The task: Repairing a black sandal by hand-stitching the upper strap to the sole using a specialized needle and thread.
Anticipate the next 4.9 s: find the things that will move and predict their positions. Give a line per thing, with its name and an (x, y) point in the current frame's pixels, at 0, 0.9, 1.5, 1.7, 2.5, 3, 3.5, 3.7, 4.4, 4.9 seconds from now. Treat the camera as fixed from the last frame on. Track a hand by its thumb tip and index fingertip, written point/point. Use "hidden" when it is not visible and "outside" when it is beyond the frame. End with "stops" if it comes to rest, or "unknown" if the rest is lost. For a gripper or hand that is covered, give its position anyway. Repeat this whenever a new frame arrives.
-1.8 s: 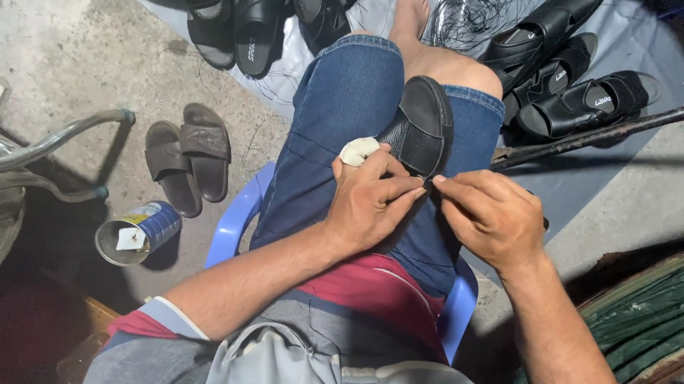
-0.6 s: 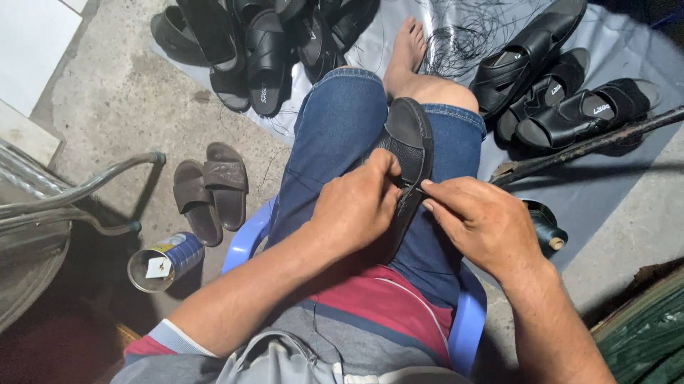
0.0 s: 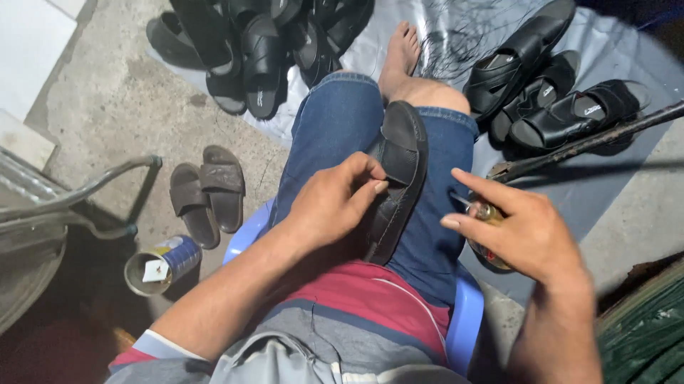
black leather sandal: (398, 183) (389, 186) (387, 186) (398, 183) (396, 181) (384, 188) (389, 183) (390, 180) (394, 169) (391, 168)
brass-handled stitching awl: (481, 210) (466, 205) (456, 201) (460, 194) (460, 206) (436, 199) (412, 193) stops
black stitching thread: (393, 183) (386, 183) (411, 192) (413, 188) (410, 199) (243, 165) (261, 170) (268, 173) (296, 182) (296, 181)
left hand: (379, 184)/(378, 181) (368, 184)/(370, 177) (354, 219)/(349, 224) (345, 238)/(368, 257) (379, 207)/(389, 188) (155, 149)/(156, 141) (394, 208)/(391, 197) (400, 203)/(397, 194) (402, 203)/(405, 196) (399, 203)/(402, 197)
right hand: (449, 224)/(456, 175) (511, 160)/(526, 160) (426, 194)/(427, 189) (430, 192)/(431, 185) (428, 208)/(427, 206) (465, 204)/(450, 176) (443, 216)/(419, 193) (445, 214)/(417, 190) (436, 206)/(423, 192) (430, 198)/(417, 192)

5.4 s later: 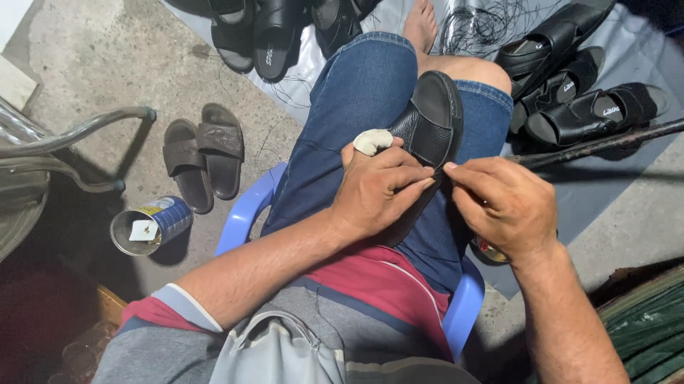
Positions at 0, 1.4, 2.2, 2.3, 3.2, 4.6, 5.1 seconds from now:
black leather sandal: (425, 144) (427, 178) (428, 169) (426, 167) (429, 144) (427, 154) (421, 150)
brass-handled stitching awl: (440, 171) hidden (494, 211) (501, 223) (493, 242) (505, 192) (494, 177)
black stitching thread: (318, 147) hidden (443, 193) (445, 204) (455, 210) (449, 176) (429, 177)
left hand: (429, 183)/(431, 178) (433, 171)/(439, 158) (420, 183)/(429, 158) (414, 183)/(422, 160) (446, 178)/(448, 170) (403, 185)/(411, 153) (399, 188)/(402, 153)
right hand: (457, 178)/(448, 170) (470, 206)/(455, 169) (460, 213)/(464, 209) (461, 232)/(471, 230) (453, 247)/(470, 243) (471, 183)/(471, 182) (469, 171)/(459, 184)

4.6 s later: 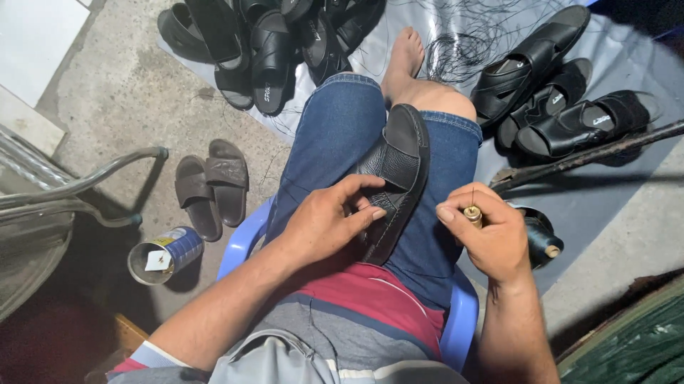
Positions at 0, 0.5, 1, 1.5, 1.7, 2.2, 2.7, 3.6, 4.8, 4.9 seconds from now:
black leather sandal: (395, 183) (391, 181) (377, 175) (375, 193) (380, 195) (381, 202) (390, 184) (387, 190) (387, 197) (387, 197)
brass-handled stitching awl: (472, 214) (454, 203) (397, 205) (598, 195) (446, 208) (451, 199) (450, 208) hidden (418, 188) (417, 187)
black stitching thread: (419, 203) (398, 205) (364, 194) (436, 189) (409, 193) (398, 194) (399, 192) hidden hidden hidden
left hand: (376, 214)/(382, 184) (373, 216)/(375, 183) (351, 187)/(356, 167) (346, 231)/(346, 222) (348, 234)/(347, 229) (359, 215)/(370, 195) (382, 200)/(388, 183) (389, 175)/(399, 141) (426, 156)/(395, 168) (427, 156)/(395, 168)
right hand: (441, 208)/(442, 207) (430, 200)/(424, 211) (379, 204)/(376, 195) (582, 178)/(591, 150) (421, 201)/(424, 186) (424, 190)/(421, 185) (419, 191)/(415, 188) (455, 221)/(438, 190) (444, 207)/(424, 187) (444, 208)/(422, 188)

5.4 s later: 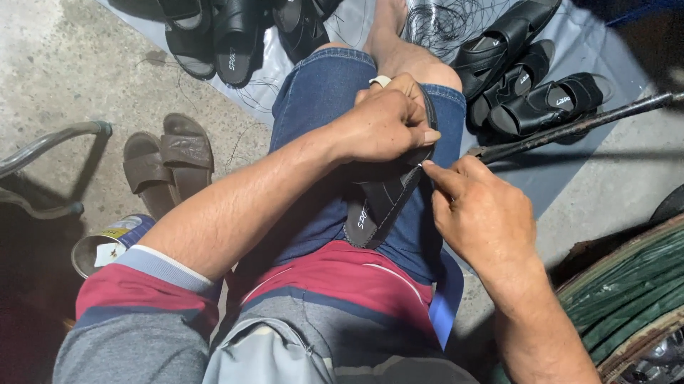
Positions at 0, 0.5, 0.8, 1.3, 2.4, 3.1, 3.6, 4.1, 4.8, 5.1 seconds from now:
black leather sandal: (389, 179) (385, 178) (399, 154) (390, 168) (401, 146) (404, 140) (396, 153) (395, 156) (403, 166) (390, 156)
brass-handled stitching awl: (421, 164) (418, 162) (418, 168) (419, 168) (413, 169) (493, 214) (413, 182) (660, 197) (458, 185) (459, 186)
black stitching thread: hidden hidden hidden hidden (403, 171) (443, 183) (406, 181) (408, 180) (412, 179) (409, 172)
left hand: (437, 136)/(406, 146) (439, 133)/(410, 146) (399, 170)/(393, 131) (349, 211)/(350, 206) (402, 184)/(404, 166) (423, 192)/(429, 179) (395, 203)/(406, 197) (390, 216)/(404, 202) (394, 209)/(392, 183) (394, 190)/(387, 169)
right hand: (441, 191)/(427, 164) (422, 174)/(430, 167) (429, 178)/(426, 167) (431, 176)/(422, 166) (437, 186)/(419, 162) (465, 234)/(457, 164) (419, 189)/(422, 175) (637, 164)/(665, 142) (433, 177)/(428, 170) (429, 178)/(426, 171)

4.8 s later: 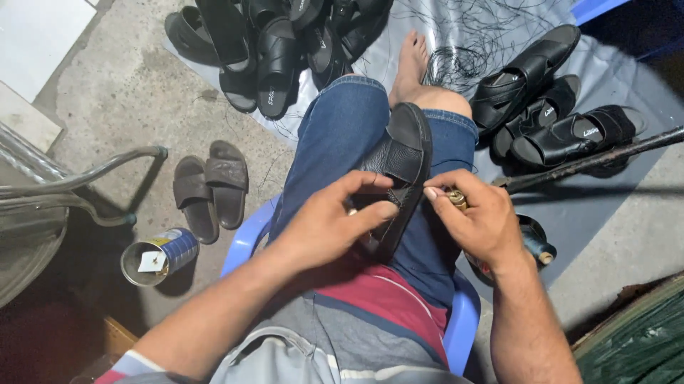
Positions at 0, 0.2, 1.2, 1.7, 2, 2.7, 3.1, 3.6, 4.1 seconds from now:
brass-handled stitching awl: (456, 197) (460, 199) (436, 189) (424, 185) stops
left hand: (388, 210)/(390, 189) (397, 200)/(393, 182) (400, 209)/(392, 186) (407, 198)/(406, 190) (406, 201)/(394, 167) (410, 203)/(416, 142) (407, 200)/(417, 139) (416, 202)/(419, 143) (409, 201)/(422, 141)
right hand: (433, 189)/(429, 182) (432, 191)/(428, 185) (490, 213)/(482, 183) (449, 202)/(430, 182) (452, 203)/(426, 180) (451, 202)/(425, 179) (453, 201)/(426, 179) (442, 203)/(429, 181) (445, 193)/(427, 183)

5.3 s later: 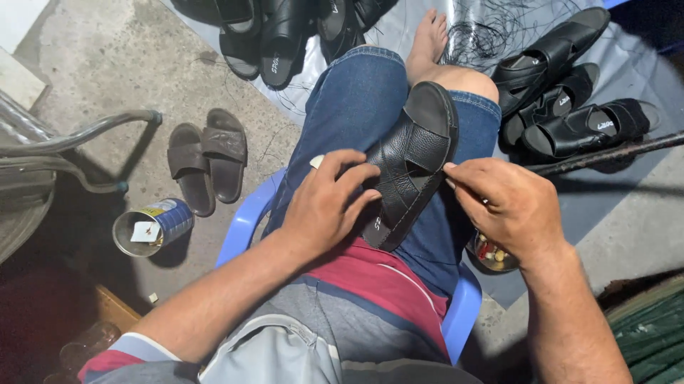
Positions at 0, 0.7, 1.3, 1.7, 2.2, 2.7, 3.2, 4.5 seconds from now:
black leather sandal: (410, 169) (427, 161) (413, 168) (423, 157) (420, 162) (422, 165) (417, 165) (417, 168)
black stitching thread: hidden (441, 186) (439, 184) (438, 182) (422, 171) stops
left hand: (375, 192)/(373, 171) (424, 200)/(433, 191) (362, 212)/(363, 204) (426, 189)/(431, 182) (418, 175)/(403, 155) (408, 182)/(402, 165) (413, 178)/(400, 165) (408, 176)/(407, 164)
right hand: (452, 179)/(448, 168) (457, 180)/(449, 169) (459, 177)/(453, 165) (457, 177)/(451, 166) (458, 174)/(449, 164) (454, 180)/(453, 164) (439, 168)/(450, 168) (506, 195)/(468, 160)

